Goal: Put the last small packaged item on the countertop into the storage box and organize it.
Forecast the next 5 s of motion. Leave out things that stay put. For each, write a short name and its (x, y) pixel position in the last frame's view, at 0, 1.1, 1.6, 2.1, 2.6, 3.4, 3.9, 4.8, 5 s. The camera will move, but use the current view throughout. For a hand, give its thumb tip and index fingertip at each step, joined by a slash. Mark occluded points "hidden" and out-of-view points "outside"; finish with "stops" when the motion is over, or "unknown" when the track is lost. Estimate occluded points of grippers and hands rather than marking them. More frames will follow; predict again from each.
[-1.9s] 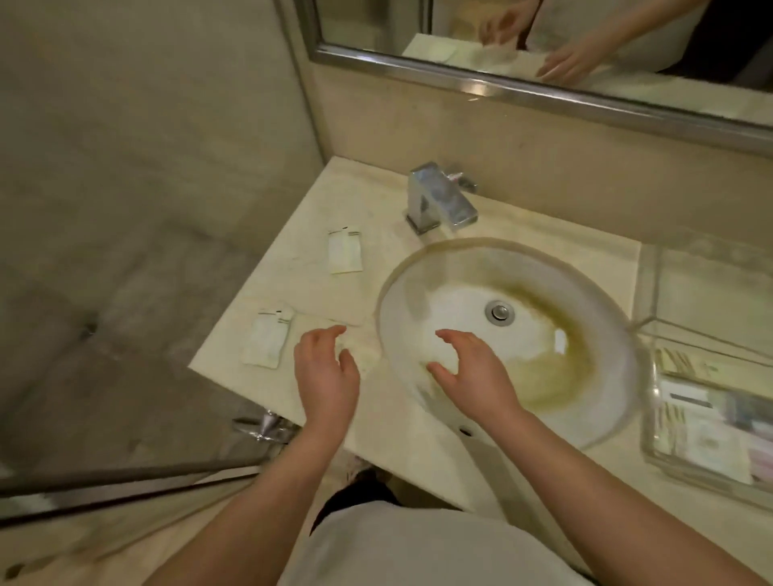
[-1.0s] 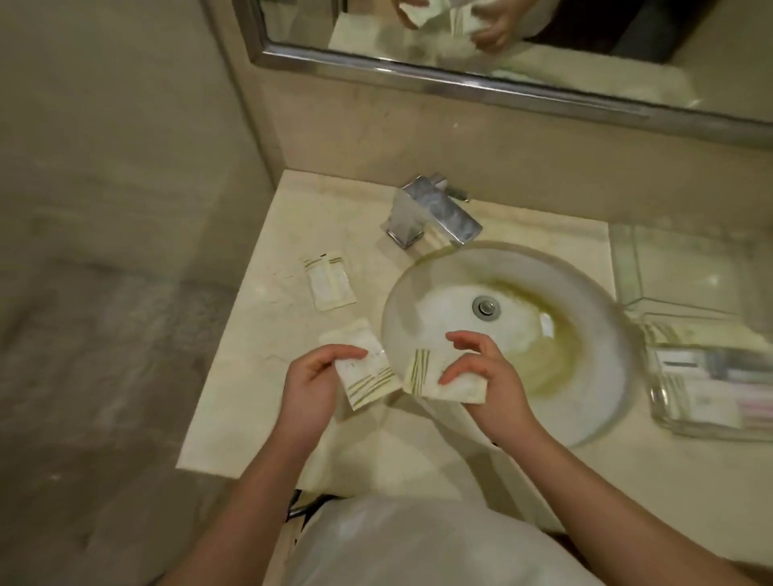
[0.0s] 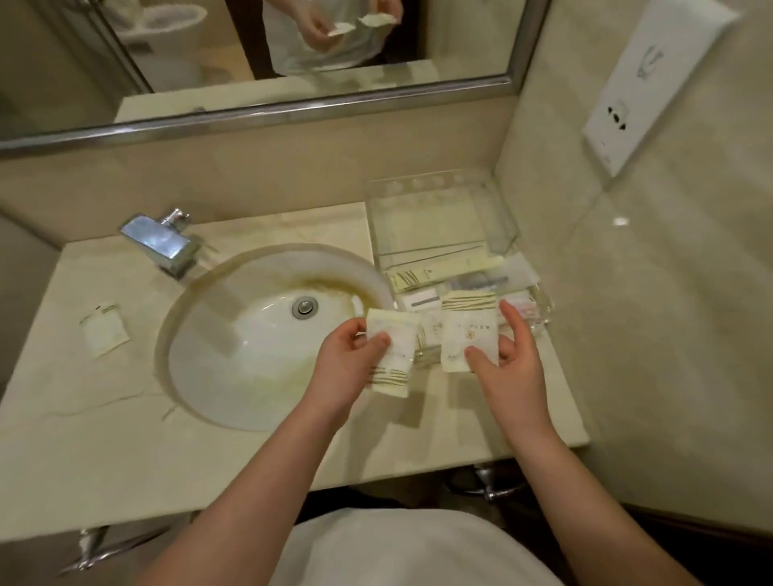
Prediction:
small white striped sachet: (391, 350) (431, 286) (433, 288) (426, 285) (413, 279) stops
small white striped sachet: (470, 331) (497, 308) (489, 313) (496, 311) (489, 308) stops
small white striped sachet: (104, 329) (104, 329) (104, 329) (104, 329) (104, 329) (149, 322) (379, 307) (489, 232) (469, 196)
left hand: (385, 337)/(389, 329) (424, 267)/(430, 265) (418, 290)/(426, 271) (440, 317)/(431, 281) (289, 334)/(287, 310) (150, 338)/(157, 325) (368, 313)/(371, 284) (398, 310)/(384, 308) (398, 321)/(397, 329)
right hand: (470, 350)/(496, 303) (515, 301)/(519, 290) (503, 316)/(519, 289) (491, 329)/(480, 306) (375, 337)/(361, 316) (259, 343)/(255, 327) (387, 319)/(381, 308) (502, 272)/(516, 275) (505, 297)/(525, 289)

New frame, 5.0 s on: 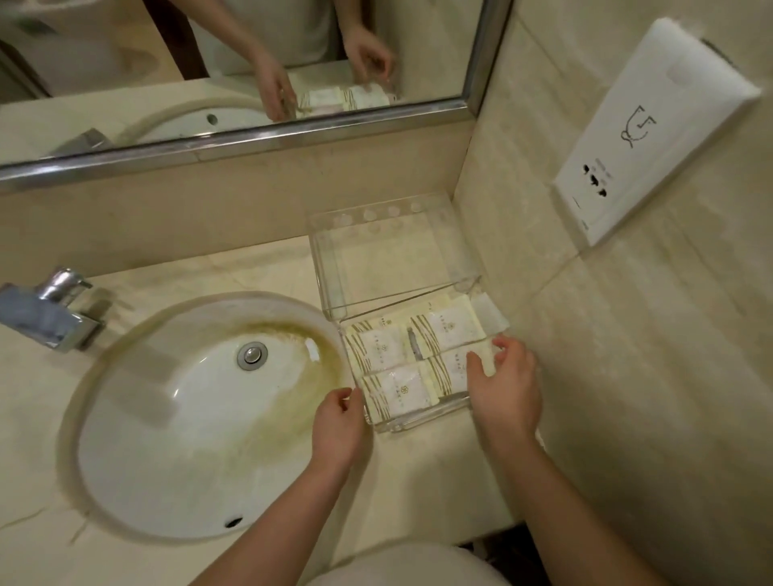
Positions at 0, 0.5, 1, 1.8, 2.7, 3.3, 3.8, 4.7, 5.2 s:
clear plastic drawer tray of toiletries: (422, 356) (426, 357) (415, 344) (416, 341) (410, 332) (408, 328) (408, 326) (402, 303) (395, 284)
left hand: (356, 387)/(357, 392) (361, 386)/(364, 404) (347, 370)/(351, 388) (344, 364)/(350, 381) (338, 351)/(356, 363) (340, 346)/(350, 366) (340, 345)/(353, 364) (332, 319)/(322, 320) (372, 316)/(324, 302)
right hand: (474, 356)/(495, 344) (484, 378)/(499, 364) (471, 366)/(493, 354) (469, 366)/(490, 355) (420, 317)/(439, 284) (424, 317)/(442, 284) (397, 319)/(405, 288) (431, 345)/(466, 305) (428, 327)/(476, 283)

